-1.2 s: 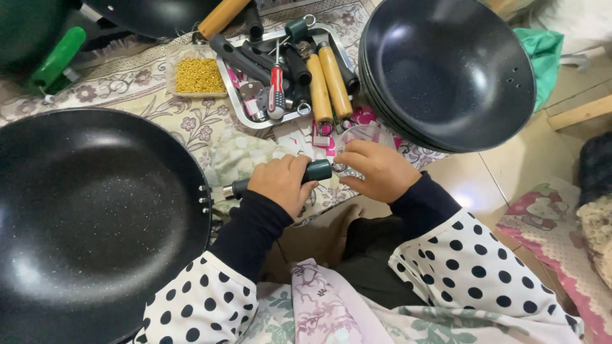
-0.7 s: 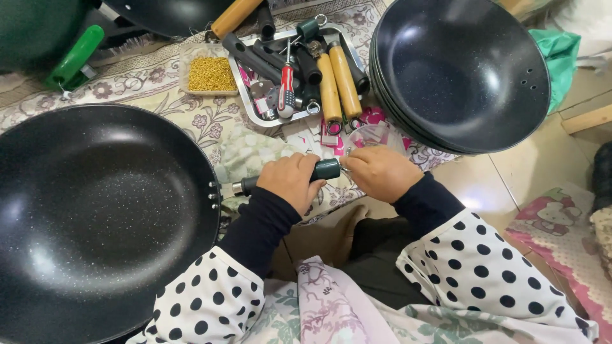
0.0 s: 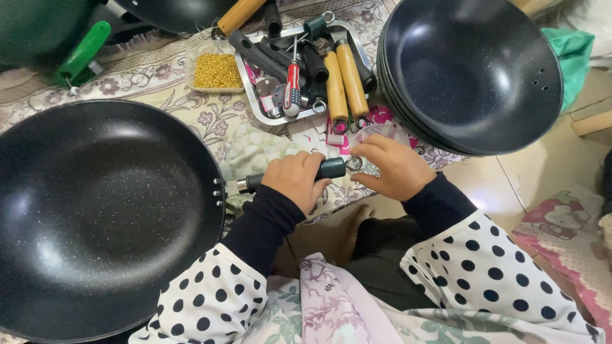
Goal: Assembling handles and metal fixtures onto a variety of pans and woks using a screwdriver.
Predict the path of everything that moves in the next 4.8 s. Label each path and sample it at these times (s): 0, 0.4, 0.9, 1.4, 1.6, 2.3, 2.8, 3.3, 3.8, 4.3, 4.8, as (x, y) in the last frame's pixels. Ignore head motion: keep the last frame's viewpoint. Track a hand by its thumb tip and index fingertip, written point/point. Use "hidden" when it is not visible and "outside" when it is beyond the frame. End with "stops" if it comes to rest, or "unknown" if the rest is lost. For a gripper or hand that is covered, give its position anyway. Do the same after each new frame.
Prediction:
black speckled wok with dark green handle: (107, 218) (100, 217) (99, 212) (94, 212) (95, 212) (106, 203) (103, 204) (105, 206) (96, 211) (91, 213) (78, 219)
left hand: (328, 181)/(322, 156) (328, 181)/(321, 156) (331, 181)/(318, 163) (305, 178)/(304, 162) (288, 175)/(290, 169) (294, 169)/(291, 169) (291, 171)/(290, 169) (294, 177)/(293, 168) (291, 175)/(290, 169) (293, 177)/(287, 170) (294, 183)/(299, 181)
right hand: (353, 175)/(349, 151) (351, 170)/(349, 157) (354, 166)/(351, 160) (351, 162)/(360, 172) (352, 161)/(362, 176) (369, 178)/(364, 153) (363, 176)/(354, 151) (357, 167)/(365, 178) (353, 167)/(349, 157) (354, 168)/(351, 160) (351, 158)/(356, 170)

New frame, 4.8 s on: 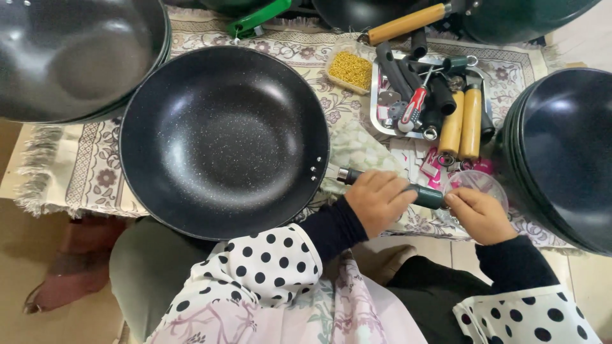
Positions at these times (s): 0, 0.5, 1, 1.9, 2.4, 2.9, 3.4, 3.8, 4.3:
left hand: (406, 194)/(413, 194) (388, 186)/(397, 183) (398, 182)/(396, 178) (407, 208)/(423, 184) (424, 204)/(425, 183) (421, 207)/(425, 184) stops
right hand: (449, 197)/(446, 210) (451, 196)/(446, 194) (445, 212)/(447, 187) (444, 207)/(438, 194) (445, 196)/(437, 182) (445, 209)/(447, 195) (446, 203)/(439, 204) (447, 200)/(436, 200) (447, 203)/(446, 191)

